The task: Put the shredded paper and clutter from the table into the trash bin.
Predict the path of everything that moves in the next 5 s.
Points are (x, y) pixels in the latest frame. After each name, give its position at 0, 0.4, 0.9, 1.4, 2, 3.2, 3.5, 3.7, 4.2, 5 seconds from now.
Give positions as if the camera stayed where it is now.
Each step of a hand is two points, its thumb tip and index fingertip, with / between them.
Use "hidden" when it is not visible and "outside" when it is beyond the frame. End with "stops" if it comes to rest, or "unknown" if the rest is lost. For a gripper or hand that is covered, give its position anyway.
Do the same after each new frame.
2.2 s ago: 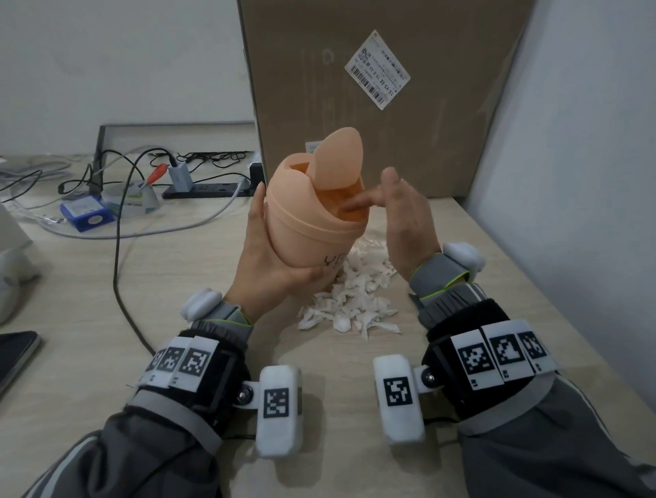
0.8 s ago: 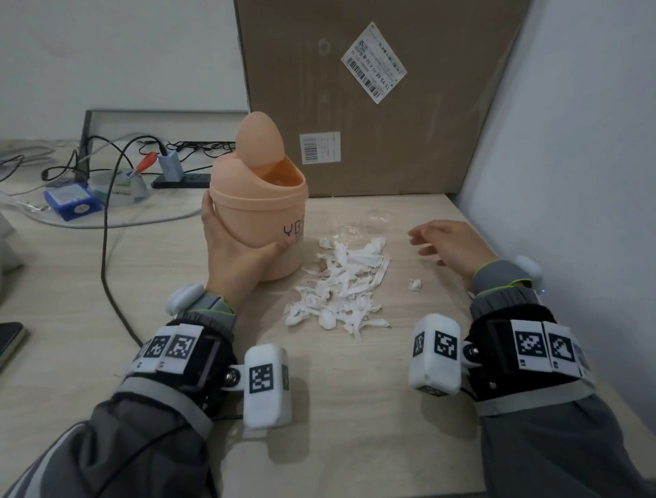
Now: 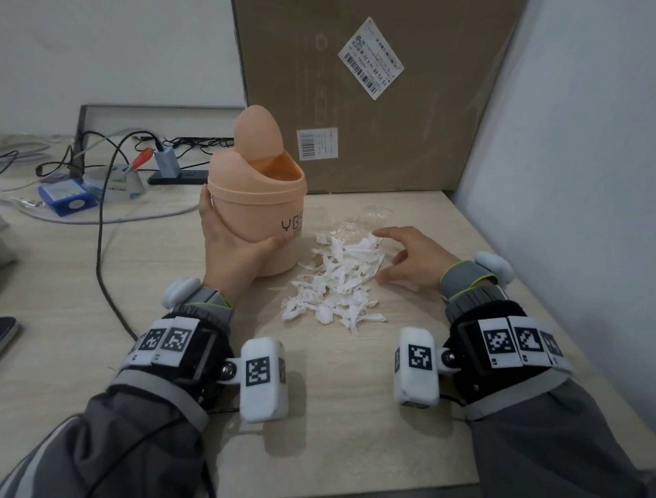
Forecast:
peach swing-lid trash bin: (257, 209) (261, 210) (261, 210) (263, 211) (280, 210) (311, 208) (307, 206) (308, 208) (266, 204) (254, 207)
large clump of shredded white paper: (355, 257) (347, 260) (368, 229) (386, 221) (396, 182) hidden hidden hidden hidden hidden
clear plastic scrap with paper shreds: (365, 219) (365, 219) (365, 219) (365, 219) (365, 219) (365, 219) (365, 219) (365, 219) (365, 219) (349, 227)
left hand: (290, 233)/(207, 182) (290, 234)/(209, 181) (291, 235)/(210, 181) (293, 237)/(214, 181) (306, 244)/(231, 173) (323, 261)/(266, 170) (319, 255)/(258, 171) (320, 258)/(259, 171) (297, 233)/(212, 173) (288, 231)/(202, 183)
right hand: (375, 275)/(372, 234) (365, 264)/(356, 258) (395, 224)/(381, 220) (405, 220)/(393, 215) (413, 190)/(410, 193) (340, 192)/(333, 211) (373, 175)/(358, 183) (347, 198)/(329, 201) (411, 252)/(415, 269) (350, 230)/(355, 220)

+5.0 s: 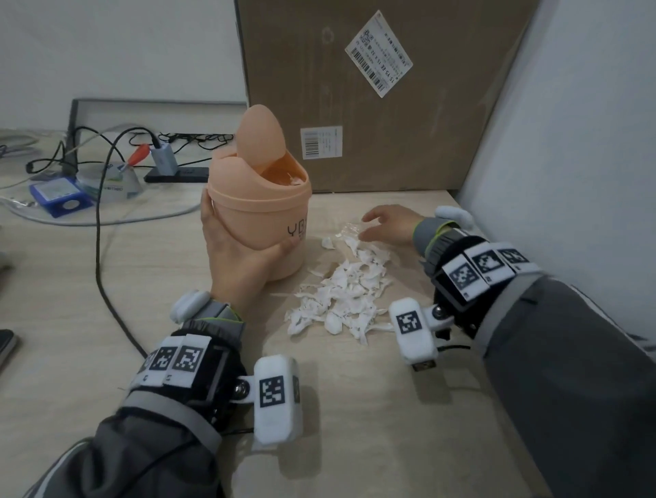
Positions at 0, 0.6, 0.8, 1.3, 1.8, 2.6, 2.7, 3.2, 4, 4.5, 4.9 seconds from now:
peach swing-lid trash bin: (259, 212) (259, 212) (260, 211) (260, 212) (267, 214) (292, 218) (297, 220) (291, 218) (236, 208) stops
clear plastic scrap with paper shreds: (357, 232) (353, 240) (361, 251) (368, 261) (371, 246) hidden hidden hidden hidden hidden hidden
left hand: (295, 238)/(205, 187) (293, 237)/(204, 187) (293, 237)/(204, 188) (295, 237)/(206, 187) (299, 241)/(215, 185) (315, 256)/(242, 180) (316, 260)/(248, 180) (316, 253)/(241, 181) (278, 227)/(181, 190) (277, 229)/(181, 190) (279, 228)/(186, 189)
right hand: (357, 233)/(360, 222) (351, 226)/(355, 239) (356, 237)/(368, 249) (374, 278)/(358, 251) (384, 233)/(377, 231) (312, 187)/(293, 187) (321, 198)/(297, 208) (303, 173)/(327, 217) (367, 226)/(362, 235) (324, 254)/(324, 240) (384, 236)/(378, 253)

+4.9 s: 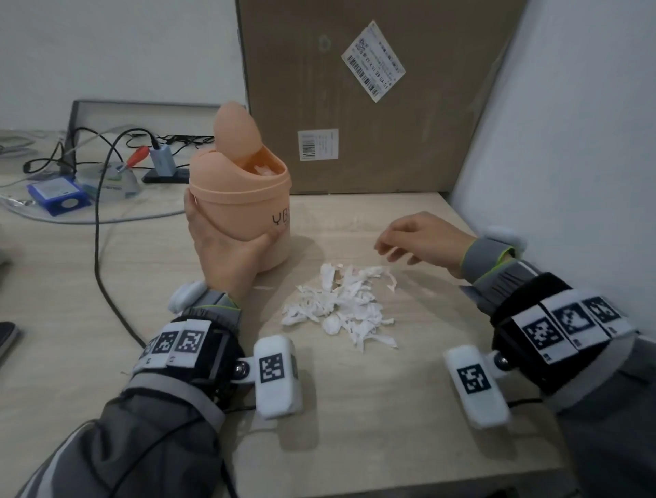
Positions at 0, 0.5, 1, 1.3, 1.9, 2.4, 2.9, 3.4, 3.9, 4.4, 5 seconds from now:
peach swing-lid trash bin: (241, 205) (238, 206) (241, 205) (242, 206) (243, 206) (249, 207) (254, 209) (264, 211) (282, 214) (292, 212) (281, 209)
bunch of shredded white paper: (353, 303) (353, 303) (347, 287) (349, 286) (350, 276) (365, 260) (365, 252) (374, 229) (337, 154) hidden hidden
left hand: (281, 225)/(189, 187) (277, 225)/(185, 188) (278, 227)/(186, 186) (279, 227)/(188, 186) (280, 226)/(191, 185) (283, 230)/(197, 183) (289, 232)/(202, 184) (295, 238)/(214, 184) (308, 246)/(232, 180) (314, 249)/(246, 178) (309, 240)/(229, 177)
right hand: (381, 233)/(375, 250) (382, 266)/(384, 284) (365, 293)/(354, 307) (353, 265)/(354, 249) (360, 263)/(349, 261) (383, 248)/(359, 245) (376, 258)/(360, 243) (374, 230)/(367, 220) (339, 164)/(344, 149) (313, 189)/(302, 194) (404, 151)/(359, 180)

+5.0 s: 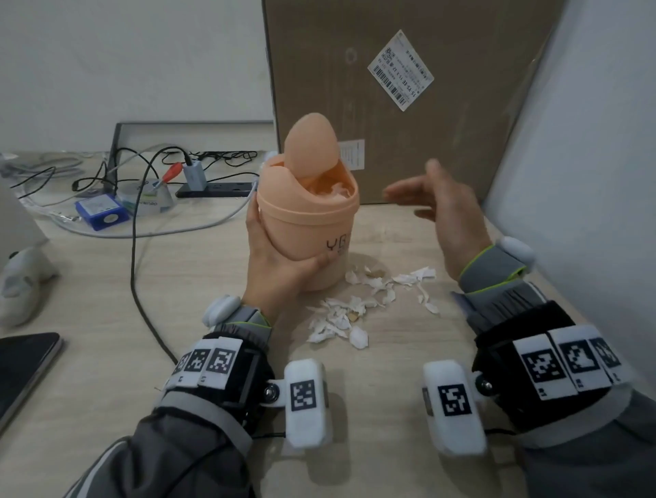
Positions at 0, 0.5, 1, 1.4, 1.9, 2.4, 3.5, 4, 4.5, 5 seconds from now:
peach swing-lid trash bin: (308, 222) (283, 218) (279, 218) (273, 216) (270, 216) (276, 217) (298, 223) (316, 230) (324, 232) (323, 232)
small bunch of white paper shreds: (339, 314) (339, 314) (339, 314) (347, 318) (349, 318) (378, 291) (404, 251) (407, 201) hidden hidden
left hand: (336, 253)/(256, 190) (320, 242)/(233, 196) (317, 240)/(230, 198) (311, 236)/(224, 199) (308, 236)/(222, 200) (312, 237)/(227, 198) (330, 253)/(251, 197) (335, 262)/(267, 198) (345, 268)/(277, 195) (346, 266)/(276, 193)
right hand: (436, 160)/(388, 191) (415, 239)/(402, 267) (420, 256)/(417, 289) (365, 273)/(358, 299) (340, 304)/(325, 307) (362, 306)/(366, 268) (401, 252)/(394, 248) (401, 205)/(408, 192) (334, 193)/(345, 209) (349, 176)/(334, 216)

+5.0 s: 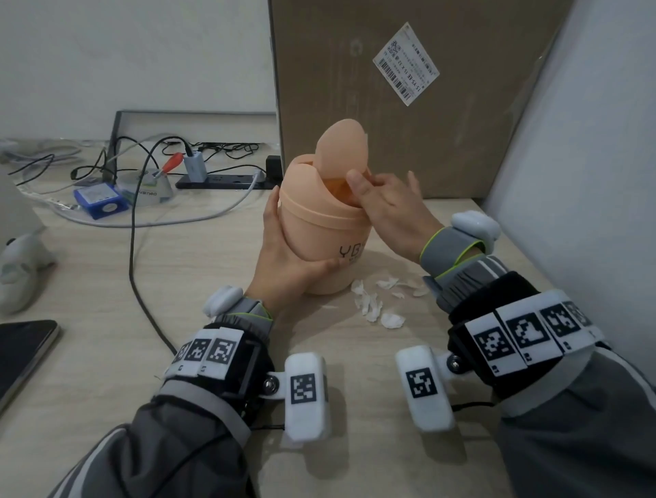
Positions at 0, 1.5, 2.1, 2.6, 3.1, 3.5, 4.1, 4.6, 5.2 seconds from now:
peach swing-lid trash bin: (325, 225) (283, 210) (286, 211) (287, 211) (289, 212) (292, 214) (319, 220) (323, 222) (309, 216)
small wad of white paper scraps: (376, 303) (372, 301) (366, 299) (367, 290) (356, 293) (381, 264) (355, 151) (343, 168) (331, 184)
left hand: (347, 260)/(278, 185) (319, 232)/(233, 190) (322, 235)/(239, 191) (321, 235)/(238, 192) (323, 237)/(240, 192) (326, 239)/(243, 190) (339, 257)/(261, 187) (344, 258)/(267, 184) (344, 248)/(251, 185)
right hand: (353, 169)/(336, 210) (358, 266)/(359, 282) (384, 290)/(375, 306) (351, 308)/(364, 264) (358, 294)/(355, 288) (376, 259)/(377, 257) (354, 154)/(357, 143) (343, 189)/(334, 196) (381, 240)/(379, 241)

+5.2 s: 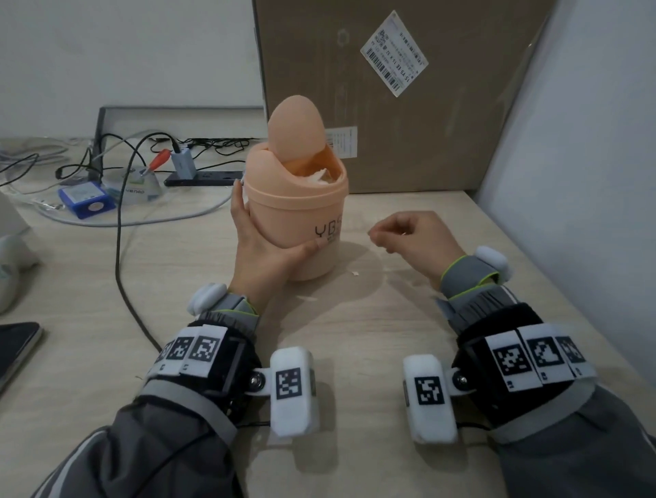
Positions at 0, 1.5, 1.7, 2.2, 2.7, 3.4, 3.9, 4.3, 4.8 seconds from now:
peach swing-lid trash bin: (296, 209) (345, 230) (345, 232) (351, 235) (348, 234) (345, 232) (348, 229) (387, 195) (452, 165)
left hand: (333, 242)/(236, 180) (357, 268)/(290, 187) (357, 270)/(294, 189) (359, 273)/(309, 193) (358, 272)/(304, 194) (358, 272)/(302, 193) (358, 275)/(308, 199) (390, 247)/(343, 175) (450, 199)/(424, 155)
right hand: (371, 233)/(369, 234) (388, 167)/(362, 187) (372, 185)/(364, 232) (368, 195)/(365, 239) (385, 183)/(359, 225) (368, 161)/(354, 133) (395, 141)/(357, 138) (446, 97)/(401, 105) (486, 96)/(465, 95)

